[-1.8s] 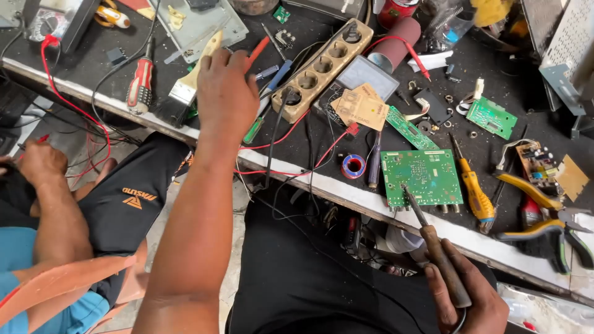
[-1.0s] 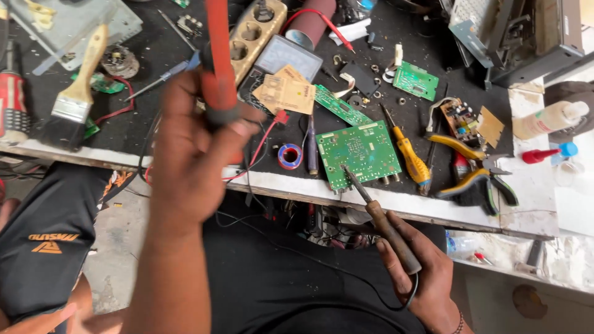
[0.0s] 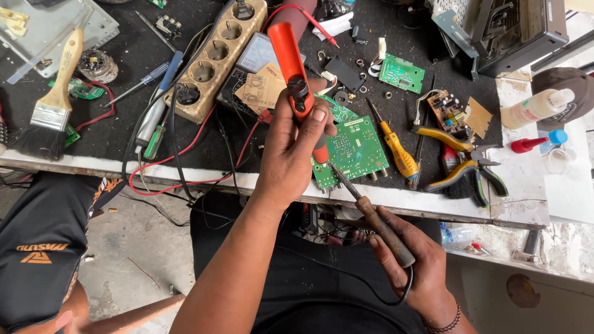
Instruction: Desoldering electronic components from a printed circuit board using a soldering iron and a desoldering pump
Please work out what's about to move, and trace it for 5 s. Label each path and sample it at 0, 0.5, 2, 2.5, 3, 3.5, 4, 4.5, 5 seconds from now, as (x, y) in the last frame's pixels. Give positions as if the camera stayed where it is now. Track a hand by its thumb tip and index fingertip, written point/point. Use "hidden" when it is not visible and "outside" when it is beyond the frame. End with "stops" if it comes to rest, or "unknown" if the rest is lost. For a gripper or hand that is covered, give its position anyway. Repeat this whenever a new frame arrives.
red desoldering pump: (300, 95) (306, 89) (350, 109) (273, 109) (285, 139) (298, 163) stops
wooden-handled soldering iron: (373, 217) (373, 216) (373, 220) (407, 218) (399, 217) (390, 211) (388, 210) (385, 213) (381, 215)
left hand: (320, 113)/(325, 89) (320, 110)/(322, 73) (351, 131)/(360, 110) (275, 114)/(292, 95) (300, 140)/(304, 135) (321, 177)/(307, 168) (323, 184)/(309, 172) stops
right hand: (376, 243)/(382, 210) (376, 242)/(381, 210) (375, 244)/(381, 210) (410, 238)/(414, 210) (408, 234)/(405, 208) (402, 231)/(401, 205) (399, 228)/(400, 204) (394, 231)/(395, 207) (386, 235)/(390, 210)

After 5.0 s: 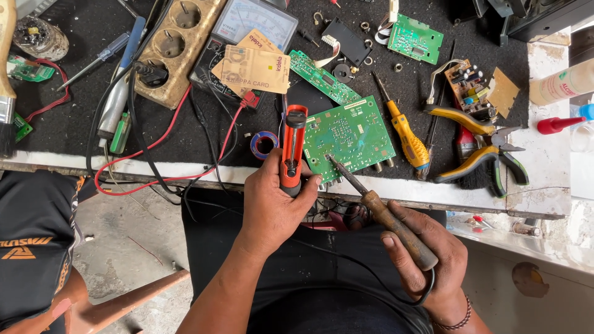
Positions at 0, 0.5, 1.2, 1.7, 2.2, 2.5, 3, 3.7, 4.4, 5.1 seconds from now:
red desoldering pump: (292, 158) (293, 158) (294, 157) (295, 157) (297, 157) (298, 157) (299, 157) (300, 156) (277, 133) (242, 137)
large square green circuit board: (348, 138) (347, 140) (345, 142) (344, 142) (347, 142) (346, 142) (345, 143) (346, 144) (351, 155) (351, 155)
left hand: (319, 178)/(303, 165) (319, 177)/(303, 167) (318, 177)/(303, 167) (318, 177)/(304, 167) (319, 177)/(306, 169) (319, 176)/(305, 167) (319, 176)/(305, 167) (319, 176)/(306, 168) (286, 147)/(296, 111) (249, 142)/(275, 171)
right hand: (389, 236)/(394, 207) (383, 242)/(392, 210) (379, 244)/(390, 212) stops

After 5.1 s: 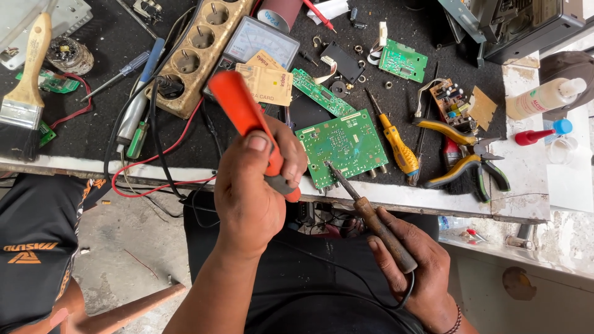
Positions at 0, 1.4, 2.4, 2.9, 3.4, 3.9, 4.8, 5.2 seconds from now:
red desoldering pump: (258, 137) (360, 114) (312, 162) (299, 164) (287, 172) (283, 177) (300, 186) (300, 184)
wooden-handled soldering iron: (370, 217) (373, 218) (410, 216) (432, 209) (425, 198) (427, 199) (460, 178) (455, 179)
large square green circuit board: (343, 148) (343, 148) (349, 149) (349, 148) (340, 154) (341, 152) (376, 201) (372, 201)
left hand: (264, 140)/(285, 167) (372, 141)/(364, 117) (321, 177)/(305, 159) (322, 181)/(308, 161) (312, 183)/(300, 164) (314, 181)/(300, 162) (328, 195)/(323, 175) (333, 201)/(320, 172)
right hand: (374, 244)/(382, 211) (375, 243)/(382, 210) (413, 239)/(421, 209) (428, 241)/(440, 210) (402, 229)/(418, 212) (405, 230)/(419, 213) (414, 214)/(457, 195) (410, 215)/(452, 196)

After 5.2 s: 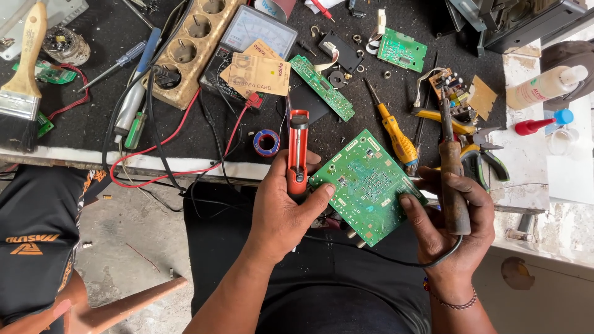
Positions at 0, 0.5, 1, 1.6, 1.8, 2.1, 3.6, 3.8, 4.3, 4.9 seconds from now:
red desoldering pump: (297, 173) (297, 173) (296, 174) (287, 172) (279, 168) (278, 160) stops
wooden-handled soldering iron: (452, 166) (451, 167) (450, 168) (442, 177) (427, 202) (399, 218) (389, 212) (403, 208) (393, 216) (374, 220)
large square green circuit board: (368, 187) (368, 188) (367, 190) (361, 180) (349, 168) (342, 165) stops
left hand: (330, 189)/(317, 160) (330, 188)/(316, 161) (330, 188)/(315, 160) (317, 172)/(308, 159) (308, 163)/(299, 151) stops
right hand: (407, 203)/(449, 183) (405, 204)/(450, 185) (404, 206)/(449, 186) (432, 207)/(445, 176) (429, 225)/(438, 186) (410, 244)/(412, 210) (402, 238)/(401, 205) (411, 234)/(414, 199) (396, 239)/(400, 207) (378, 244)/(380, 216)

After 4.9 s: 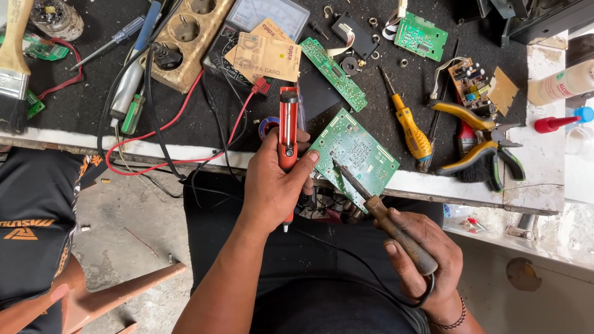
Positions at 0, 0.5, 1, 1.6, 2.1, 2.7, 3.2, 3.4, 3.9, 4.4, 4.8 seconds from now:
wooden-handled soldering iron: (385, 218) (410, 214) (392, 216) (386, 212) (396, 212) (389, 213) (394, 211) (396, 210) (462, 211) (400, 216) (395, 212)
right hand: (388, 244)/(391, 214) (405, 239)/(416, 210) (398, 243)/(404, 207) (392, 239)/(397, 205) (404, 237)/(408, 204) (395, 238)/(399, 205) (403, 232)/(402, 200) (407, 229)/(404, 199) (453, 218)/(454, 190) (407, 238)/(410, 206) (402, 236)/(405, 203)

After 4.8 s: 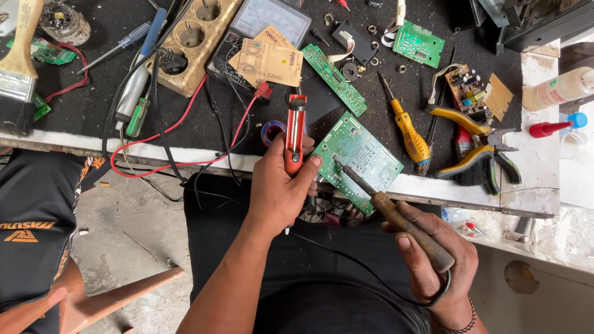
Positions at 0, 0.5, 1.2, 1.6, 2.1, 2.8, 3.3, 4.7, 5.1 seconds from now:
red desoldering pump: (294, 159) (294, 159) (292, 158) (306, 133) (306, 132) (309, 124) stops
wooden-handled soldering iron: (394, 214) (395, 214) (438, 181) (419, 145) (416, 150) stops
large square green circuit board: (357, 163) (357, 164) (359, 162) (368, 152) (358, 154) stops
left hand: (318, 158)/(313, 146) (318, 159)/(312, 146) (320, 157)/(313, 144) (338, 133)/(329, 120) (334, 140)/(320, 124) (345, 141)/(319, 124) (346, 140)/(324, 123) (341, 141)/(325, 119) (329, 139)/(323, 124)
right hand: (402, 238)/(404, 206) (403, 234)/(403, 203) (413, 210)/(431, 190) (372, 178)/(405, 163) stops

